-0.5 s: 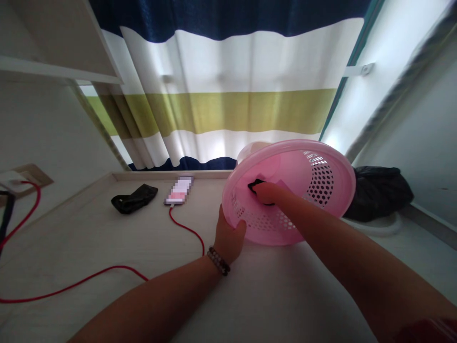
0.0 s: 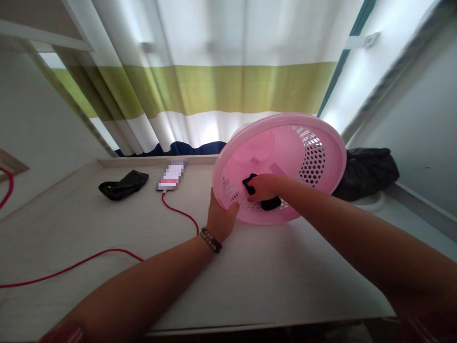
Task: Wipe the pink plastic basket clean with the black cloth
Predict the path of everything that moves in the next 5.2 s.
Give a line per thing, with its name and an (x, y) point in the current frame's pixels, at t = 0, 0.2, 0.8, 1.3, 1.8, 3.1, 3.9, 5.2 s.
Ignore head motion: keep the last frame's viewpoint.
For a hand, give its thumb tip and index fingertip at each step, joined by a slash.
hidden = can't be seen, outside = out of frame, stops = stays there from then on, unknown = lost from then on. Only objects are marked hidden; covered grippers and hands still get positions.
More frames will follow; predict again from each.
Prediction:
pink plastic basket: (278, 169) (279, 168) (284, 168) (289, 169) (289, 171) (288, 172) (282, 168) (276, 169)
black cloth: (259, 191) (258, 189) (256, 178) (254, 182) (253, 182) (249, 177) (249, 177) (248, 169)
left hand: (237, 204)/(226, 182) (237, 204)/(227, 181) (240, 205)/(228, 182) (242, 209)/(229, 181) (242, 210)/(230, 182) (240, 209)/(230, 185) (239, 208)/(228, 186) (239, 206)/(234, 187)
right hand: (250, 200)/(249, 188) (248, 195)/(247, 183) (251, 186)/(245, 174) (248, 193)/(242, 174) (248, 194)/(244, 173) (244, 196)/(240, 197) (253, 200)/(253, 201) (252, 176)/(249, 170)

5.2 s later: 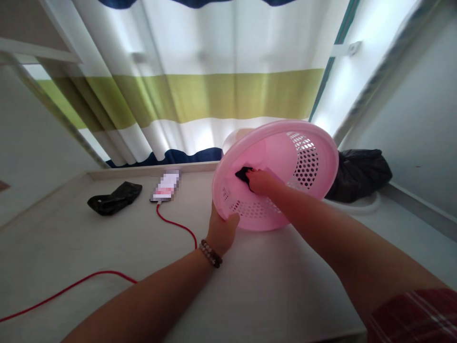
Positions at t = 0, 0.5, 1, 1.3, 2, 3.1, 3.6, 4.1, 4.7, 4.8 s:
pink plastic basket: (274, 175) (278, 180) (280, 180) (281, 179) (280, 180) (280, 184) (275, 185) (279, 190) (274, 184) (275, 184)
black cloth: (245, 175) (246, 186) (243, 174) (245, 176) (246, 183) hidden (244, 173) (239, 186) (241, 174) (241, 175)
left hand: (238, 215)/(232, 195) (243, 217)/(229, 193) (239, 217)/(233, 197) (241, 217)/(233, 196) (241, 219)/(231, 193) (243, 219)/(236, 196) (242, 215)/(231, 195) (249, 222)/(230, 193) (238, 218)/(230, 199) (238, 216)/(229, 198)
right hand: (250, 182)/(246, 176) (249, 196)/(246, 190) (246, 183)/(239, 173) (245, 183)/(238, 175) (246, 196)/(241, 185) unknown

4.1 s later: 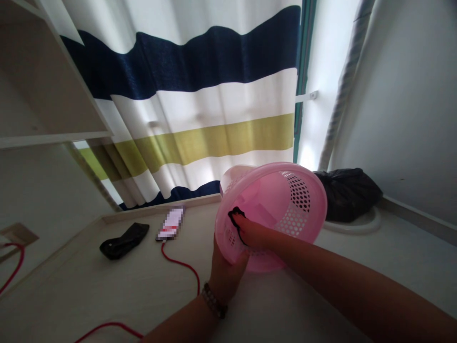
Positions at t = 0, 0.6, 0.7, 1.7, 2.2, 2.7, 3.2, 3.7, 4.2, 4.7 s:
pink plastic basket: (270, 217) (266, 212) (267, 212) (269, 212) (273, 209) (273, 200) stops
black cloth: (236, 217) (239, 204) (239, 205) (243, 205) (244, 208) (248, 210) stops
left hand: (246, 253)/(227, 225) (237, 250)/(228, 231) (236, 248)/(227, 230) (237, 248)/(222, 224) (248, 253)/(237, 231) (246, 253)/(228, 226) (246, 253)/(233, 229) (246, 253)/(234, 231) stops
right hand: (241, 230)/(230, 213) (241, 214)/(233, 204) (241, 215)/(234, 205) (242, 216)/(239, 207) (240, 218)/(239, 210) (255, 238)/(251, 239) (258, 239)/(255, 238) stops

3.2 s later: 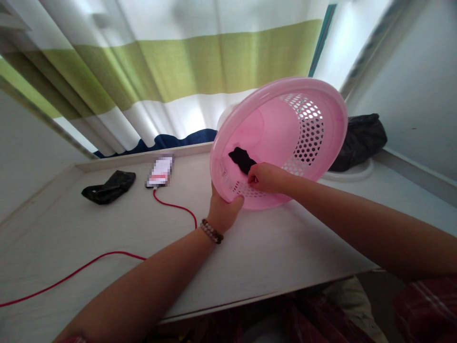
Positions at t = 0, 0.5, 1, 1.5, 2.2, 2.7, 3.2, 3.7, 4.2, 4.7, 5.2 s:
pink plastic basket: (278, 143) (278, 144) (280, 144) (279, 144) (277, 143) (270, 143) (263, 144) (256, 144) (271, 149) (278, 152) (285, 149)
black cloth: (242, 160) (242, 160) (242, 160) (242, 160) (242, 160) (242, 160) (242, 160) (242, 160) (241, 157) (247, 163) (254, 176)
right hand: (254, 185)/(251, 185) (253, 184)/(253, 186) (252, 186)/(252, 187) (252, 185)/(251, 186) (254, 181)/(254, 184) (329, 238)/(324, 242) (408, 292)/(389, 290) (356, 225)/(335, 216) (247, 170)/(245, 169) (253, 167)/(250, 165) (252, 179)/(247, 175)

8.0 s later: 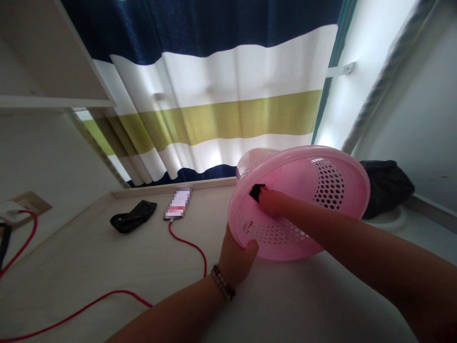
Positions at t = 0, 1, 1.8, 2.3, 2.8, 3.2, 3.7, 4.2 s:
pink plastic basket: (298, 202) (295, 200) (293, 198) (292, 199) (289, 201) (287, 201) (293, 199) (292, 200)
black cloth: (257, 192) (262, 204) (257, 203) (257, 197) (256, 191) (261, 204) (259, 199) (255, 193)
right hand: (264, 208)/(256, 197) (274, 226)/(269, 219) (268, 219)/(263, 214) unknown

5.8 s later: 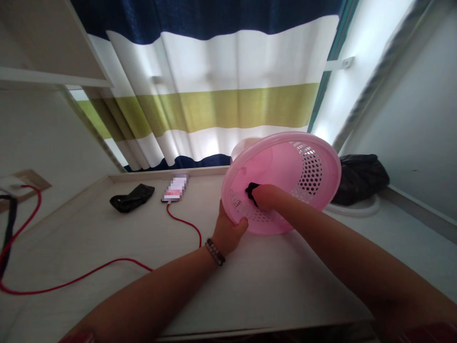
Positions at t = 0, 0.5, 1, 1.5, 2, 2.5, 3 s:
black cloth: (252, 192) (261, 208) (278, 217) (273, 223) (295, 218) (275, 226) (266, 235)
right hand: (257, 203)/(253, 197) (273, 219)/(260, 211) (298, 226)/(280, 206) (283, 247)/(269, 227) (306, 242)/(293, 223) (289, 251)/(273, 230) (288, 260)/(261, 235)

